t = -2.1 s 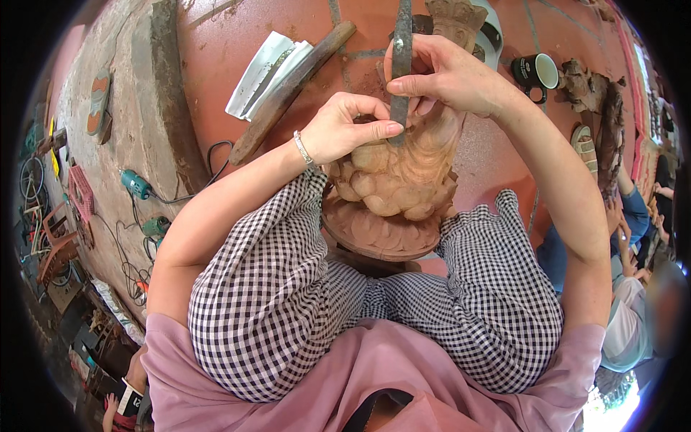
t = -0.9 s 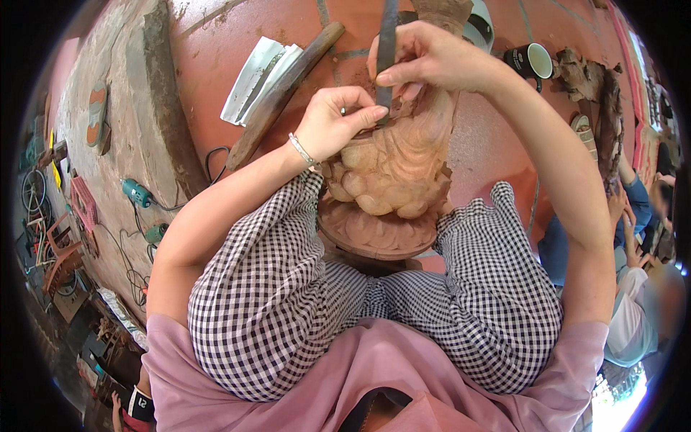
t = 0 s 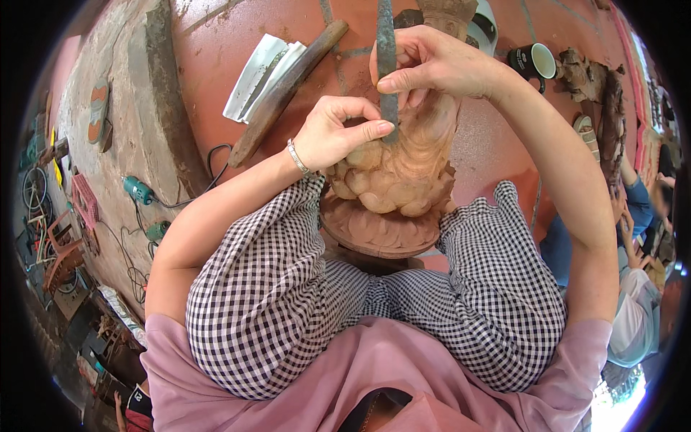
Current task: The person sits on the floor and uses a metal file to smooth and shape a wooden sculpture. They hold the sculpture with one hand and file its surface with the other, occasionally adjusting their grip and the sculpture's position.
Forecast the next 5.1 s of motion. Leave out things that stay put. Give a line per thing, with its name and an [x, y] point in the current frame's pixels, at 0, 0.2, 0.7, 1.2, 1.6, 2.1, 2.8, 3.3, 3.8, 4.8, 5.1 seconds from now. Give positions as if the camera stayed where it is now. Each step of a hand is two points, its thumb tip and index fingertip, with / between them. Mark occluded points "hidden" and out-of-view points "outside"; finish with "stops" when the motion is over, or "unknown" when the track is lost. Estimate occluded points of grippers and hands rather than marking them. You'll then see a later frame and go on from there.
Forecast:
flat metal file: [387, 63] [389, 56] [381, 59] [377, 53] [409, 90] [390, 57] [382, 60] [374, 54] [382, 58] [369, 50] [362, 52]
left hand: [389, 128]/[384, 129] [387, 126]/[382, 129] [381, 123]/[376, 126] [378, 111]/[373, 117] [388, 107]/[379, 131] [369, 114]/[378, 117] [383, 125]/[383, 127] [382, 112]/[384, 117] [384, 130]/[383, 128] [379, 115]/[380, 116] [373, 108]/[376, 112]
right hand: [380, 88]/[378, 82] [380, 80]/[377, 74] [372, 87]/[372, 80] [371, 73]/[372, 69] [396, 44]/[387, 25] [381, 108]/[380, 107] [376, 106]/[381, 100] [374, 101]/[375, 97] [383, 112]/[382, 108] [374, 101]/[377, 98] [367, 100]/[370, 93]

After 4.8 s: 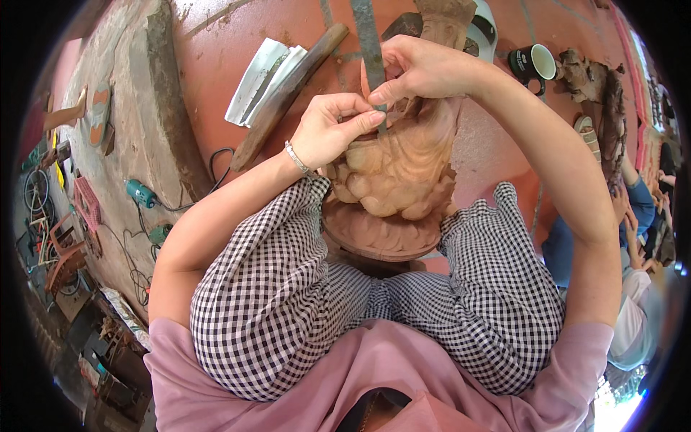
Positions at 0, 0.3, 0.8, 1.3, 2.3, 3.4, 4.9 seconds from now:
flat metal file: [370, 54] [364, 56] [376, 58] [371, 54] [413, 23] [419, 64] [383, 53]
left hand: [381, 119]/[382, 120] [375, 111]/[378, 116] [380, 126]/[382, 128] [376, 116]/[379, 121] [385, 141]/[383, 128] [396, 137]/[392, 134] [395, 112]/[394, 117]
right hand: [376, 105]/[379, 102] [368, 104]/[371, 97] [378, 114]/[378, 111] [374, 105]/[375, 104] [387, 54]/[385, 52] [405, 106]/[402, 97] [382, 90]/[383, 83]

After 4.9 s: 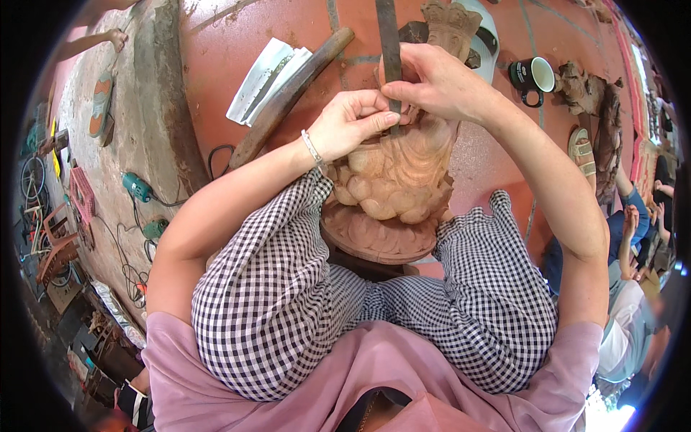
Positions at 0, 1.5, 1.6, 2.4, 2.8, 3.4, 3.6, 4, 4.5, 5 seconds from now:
flat metal file: [391, 58] [396, 75] [400, 72] [394, 61] [388, 62] [381, 69] [386, 61] [386, 74] [387, 79] [390, 63]
left hand: [399, 117]/[398, 121] [397, 143]/[390, 137] [397, 140]/[391, 134] [395, 126]/[389, 128] [394, 119]/[391, 125] [393, 118]/[392, 126] [396, 114]/[394, 118] [401, 139]/[397, 138] [398, 139]/[399, 130] [397, 118]/[394, 121]
right hand: [388, 94]/[389, 87] [395, 120]/[398, 102] [395, 117]/[399, 101] [386, 100]/[383, 89] [383, 92]/[384, 83] [382, 91]/[391, 82] [384, 84]/[390, 76] [393, 108]/[389, 89] [394, 111]/[390, 100] [387, 94]/[382, 83]

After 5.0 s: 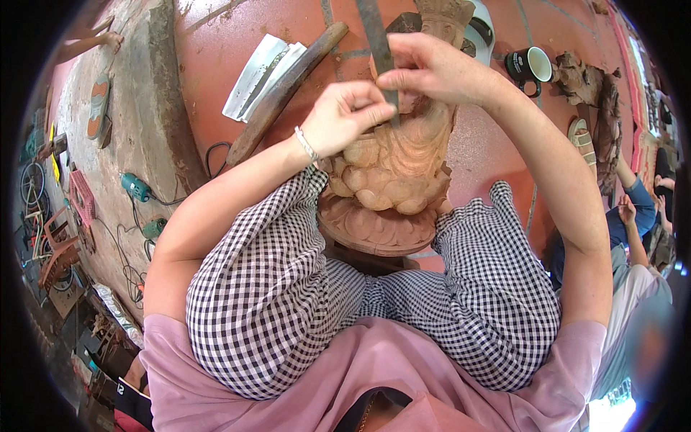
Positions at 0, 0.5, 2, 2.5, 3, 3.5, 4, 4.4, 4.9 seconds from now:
flat metal file: [381, 54] [371, 73] [389, 51] [386, 75] [389, 63] [392, 65] [381, 68] [387, 62] [477, 31]
left hand: [391, 109]/[388, 112] [402, 135]/[400, 121] [391, 101]/[391, 101] [393, 140]/[388, 130] [393, 126]/[386, 123] [395, 141]/[394, 129] [391, 133]/[393, 120] [392, 115]/[394, 111] [384, 121]/[386, 103]
right hand: [379, 84]/[374, 75] [385, 108]/[385, 93] [383, 77]/[379, 68] [392, 120]/[387, 102] [387, 111]/[381, 96] [389, 122]/[379, 105] [384, 113]/[380, 98] [383, 102]/[379, 88] [458, 36]/[456, 24]

